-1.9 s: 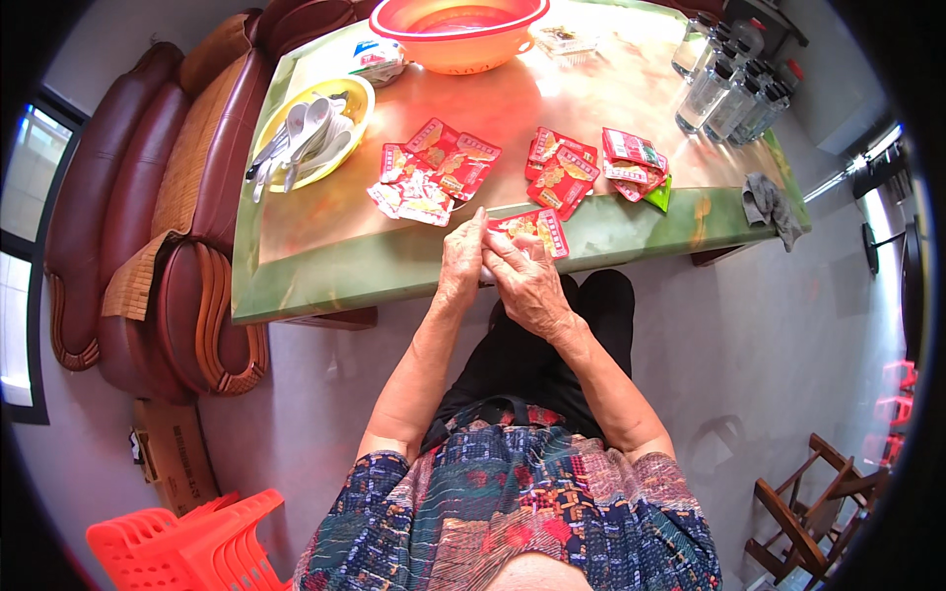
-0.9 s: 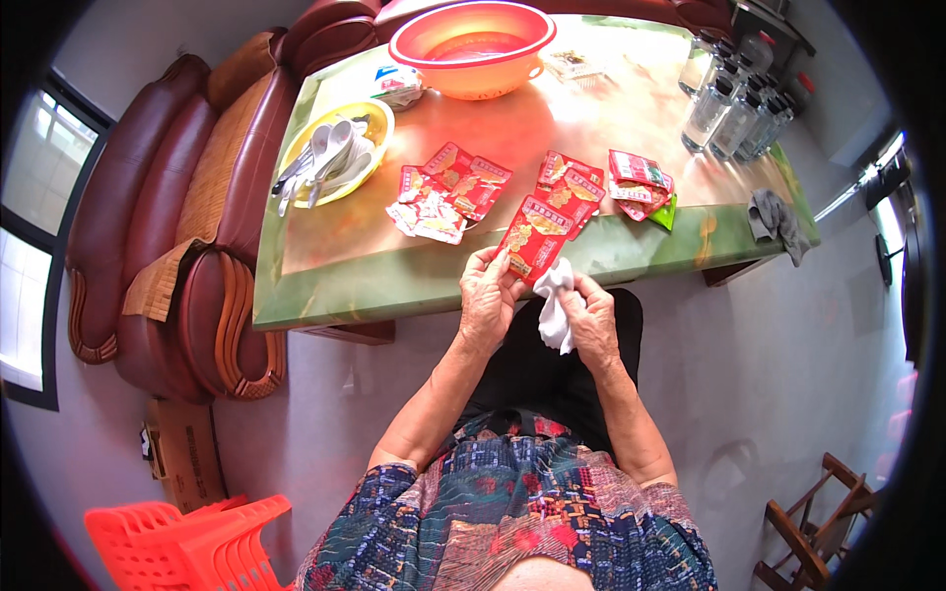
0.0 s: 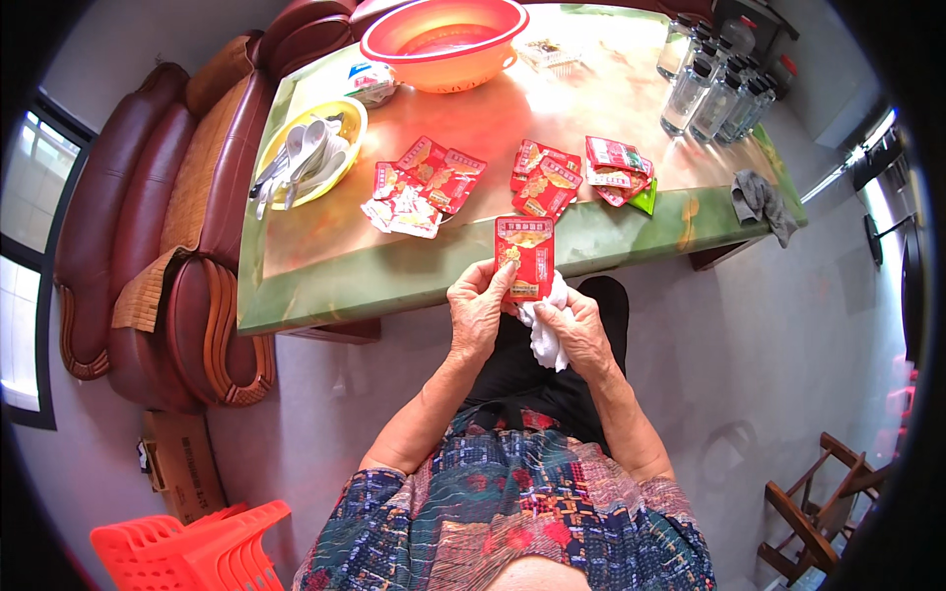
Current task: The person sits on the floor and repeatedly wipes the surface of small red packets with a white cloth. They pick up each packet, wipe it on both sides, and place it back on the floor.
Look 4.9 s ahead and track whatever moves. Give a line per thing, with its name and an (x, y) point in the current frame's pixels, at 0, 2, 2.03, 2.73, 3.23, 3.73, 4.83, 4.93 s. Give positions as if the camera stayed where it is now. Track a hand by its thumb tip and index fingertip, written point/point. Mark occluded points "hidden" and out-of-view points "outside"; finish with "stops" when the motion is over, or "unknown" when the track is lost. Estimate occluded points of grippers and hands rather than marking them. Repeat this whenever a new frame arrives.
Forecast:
white cloth: (545, 325) (571, 320) (572, 321) (539, 243) (560, 236) (497, 251) (518, 225) (521, 240)
small red packet: (525, 257) (438, 197) stops
small red packet: (548, 189) (549, 200) (551, 205) (511, 258) (522, 257) (513, 261) (504, 268) (506, 271)
left hand: (508, 265)/(509, 263) (557, 258)/(545, 214) (556, 264)/(545, 219) (503, 291)/(509, 277) (508, 282)/(512, 270) (494, 261)/(500, 265) stops
right hand: (538, 302)/(532, 291) (567, 310)/(561, 298) (570, 310)/(564, 299) (535, 252)/(538, 231) (571, 252)/(563, 228) (505, 271)/(501, 249) (520, 251)/(518, 220) (527, 265)/(523, 234)

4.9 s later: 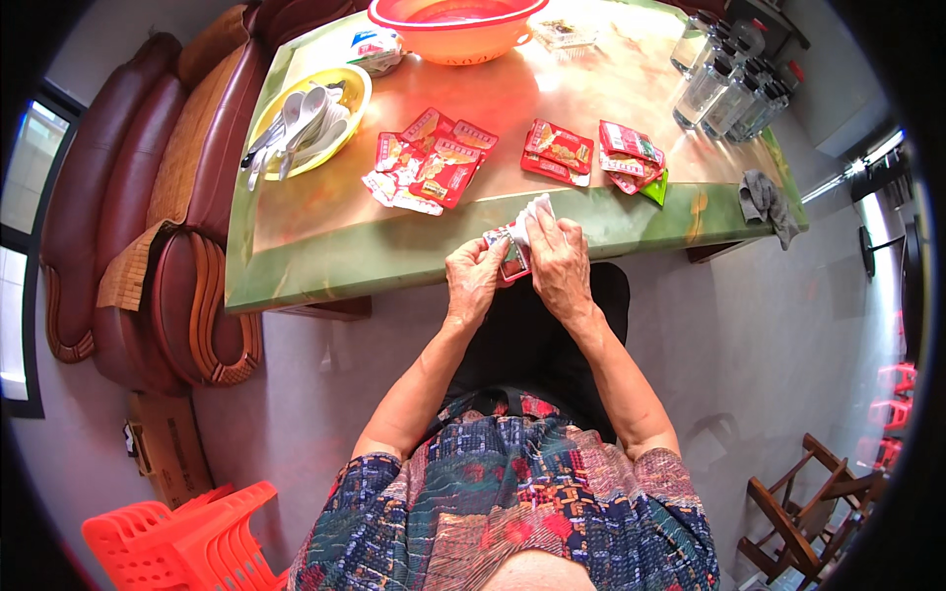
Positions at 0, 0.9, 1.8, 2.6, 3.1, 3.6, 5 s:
white cloth: (529, 222) (528, 211) (486, 248) (509, 255) (572, 263) (504, 224) (530, 216)
small red packet: (513, 253) (510, 249) (527, 233) (530, 244) (542, 236) (525, 227) (514, 244)
left hand: (504, 239)/(507, 240) (483, 228)/(505, 240) (460, 220)/(498, 234) (490, 235)/(510, 240) (522, 244)/(518, 232) (508, 235)/(498, 228) (507, 234)/(497, 229)
right hand: (534, 248)/(532, 216) (531, 240)/(525, 211) (501, 276)/(485, 251) (516, 288)/(514, 255) (586, 225)/(576, 215) (510, 252)/(505, 222) (533, 249)/(533, 214)

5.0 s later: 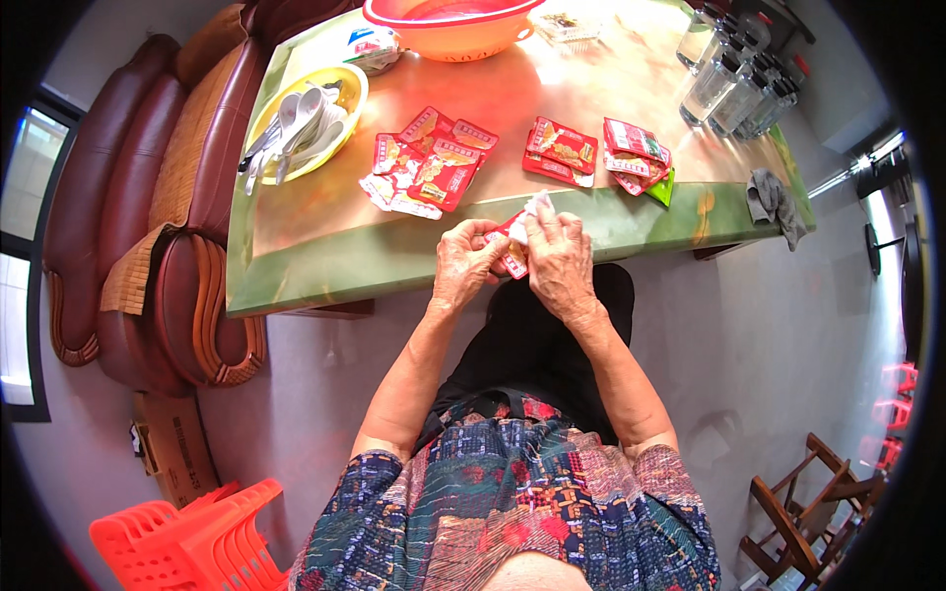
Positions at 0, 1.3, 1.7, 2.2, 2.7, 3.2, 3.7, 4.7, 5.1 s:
white cloth: (531, 217) (500, 231) (573, 232) (521, 234) (574, 237) (566, 228) (561, 230) (565, 244) (564, 242)
small red packet: (514, 245) (531, 233) (525, 239) (520, 237) (509, 229) (391, 170) stops
small red packet: (562, 145) (562, 145) (562, 145) (562, 145) (562, 145) (562, 145) (562, 145) (566, 151) (557, 124)
left hand: (507, 236)/(498, 230) (488, 227)/(497, 226) (488, 226)/(495, 227) (502, 233)/(497, 229) (473, 223)/(473, 215) (375, 175)/(367, 176) (384, 175)/(354, 170) (559, 177)/(551, 134) (549, 132)/(546, 121)
right hand: (534, 250)/(533, 215) (510, 265)/(502, 226) (576, 259)/(572, 231) (534, 268)/(520, 239) (583, 239)/(575, 216) (575, 249)/(565, 224) (571, 251)/(562, 228) stops

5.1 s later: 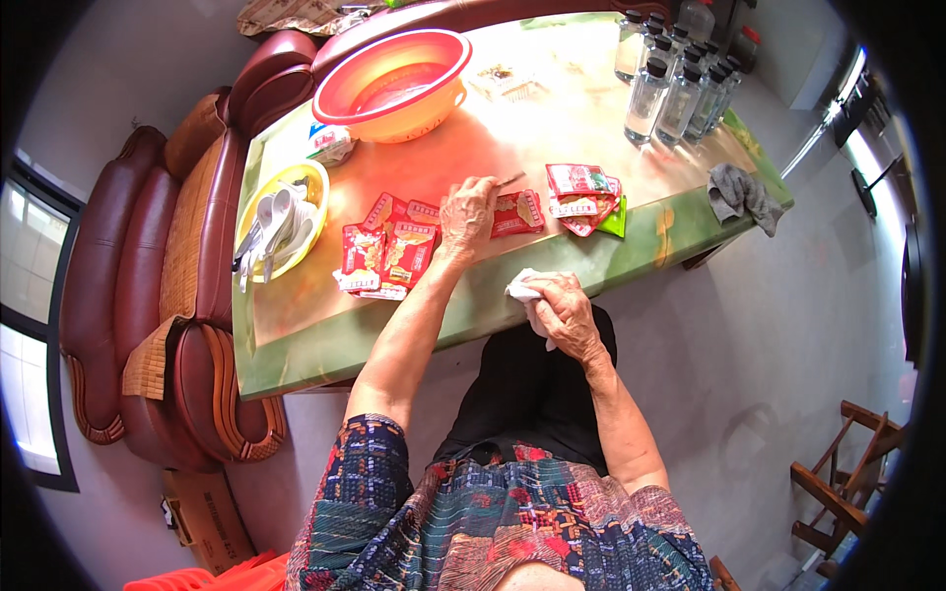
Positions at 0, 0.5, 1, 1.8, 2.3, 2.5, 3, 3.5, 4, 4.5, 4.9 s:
white cloth: (528, 295) (544, 271) (490, 258) (507, 267) (484, 272) (462, 286) (514, 317) (492, 268) (565, 272) (479, 273) (521, 305)
small red packet: (503, 183) (488, 301) (477, 306) (474, 303) (471, 305) (466, 310) (481, 300) (476, 303) (492, 294) (474, 301) (483, 300)
left hand: (499, 192)/(496, 180) (476, 288)/(480, 283) (472, 302)/(479, 288) (472, 300)/(479, 285) (450, 282)/(477, 285) (438, 275)/(467, 290) (469, 288)/(476, 288) (467, 284)/(476, 287) (488, 313)/(498, 296) (486, 327)/(494, 315) (492, 328)/(496, 314)
right hand: (536, 304)/(526, 286) (556, 264)/(555, 245) (495, 284)/(489, 254) (504, 300)/(505, 263) (487, 283)/(481, 254) (473, 319)/(460, 289) (527, 327)/(511, 306) (502, 294)/(495, 264) (572, 264)/(570, 243) (490, 296)/(480, 273) (531, 328)/(515, 302)

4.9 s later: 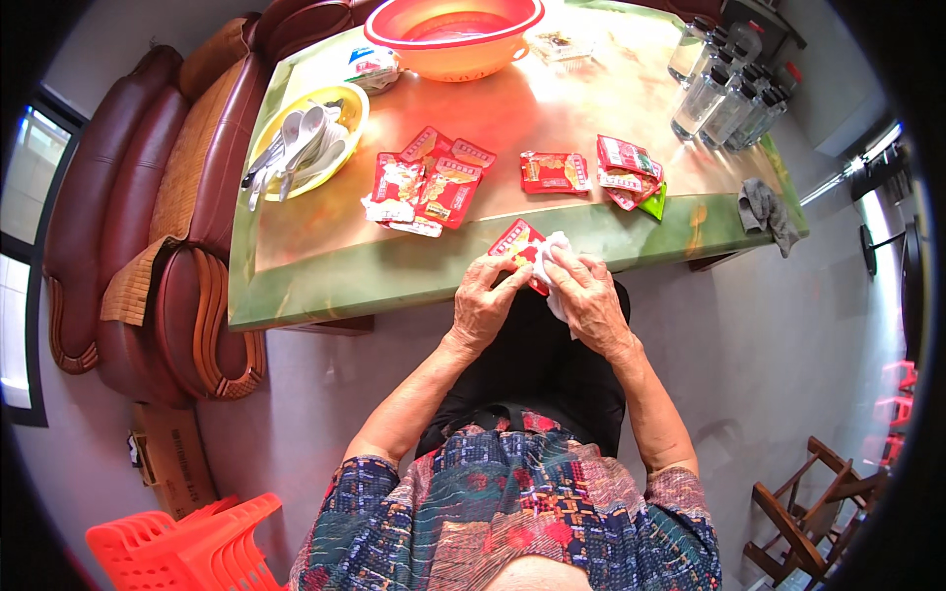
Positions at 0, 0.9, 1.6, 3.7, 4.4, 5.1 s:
white cloth: (553, 266) (559, 245) (555, 222) (534, 243) (543, 277) (540, 237)
left hand: (519, 285)/(527, 271) (520, 275)/(525, 245) (514, 270)/(518, 246) (517, 298)/(512, 247) (515, 272)/(499, 242) (522, 243)/(509, 235)
right hand: (558, 292)/(548, 262) (564, 275)/(560, 248) (558, 254)/(556, 223) (543, 268)/(535, 239) (556, 295)/(548, 264) (545, 251)/(543, 230)

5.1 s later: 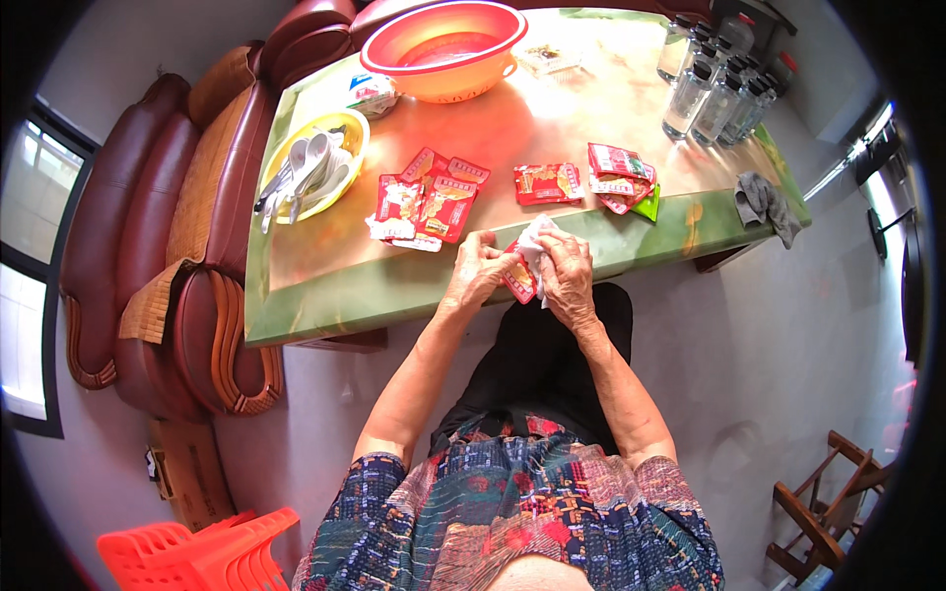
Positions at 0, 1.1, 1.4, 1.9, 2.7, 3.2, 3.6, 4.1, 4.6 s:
white cloth: (535, 247) (562, 245) (529, 247) (524, 268) (528, 246) (525, 289) (556, 245) (553, 251) (555, 254)
small red packet: (520, 273) (528, 279) (520, 271) (543, 265) (524, 282) (536, 264) (479, 246) (413, 172) (423, 181)
left hand: (517, 253)/(506, 246) (516, 271)/(522, 248) (514, 265)/(520, 239) (505, 268)/(532, 255) (508, 265)/(522, 241) (501, 265)/(531, 252) (467, 240)/(468, 225) (400, 162)/(387, 160) (406, 174)/(390, 169)
right hand: (541, 260)/(538, 239) (569, 236)/(573, 227) (535, 266)/(547, 218) (529, 285)/(534, 256) (534, 267)/(539, 236) (531, 309)/(532, 278) (562, 258)/(564, 234) (562, 266)/(564, 238) (563, 270)/(565, 241)

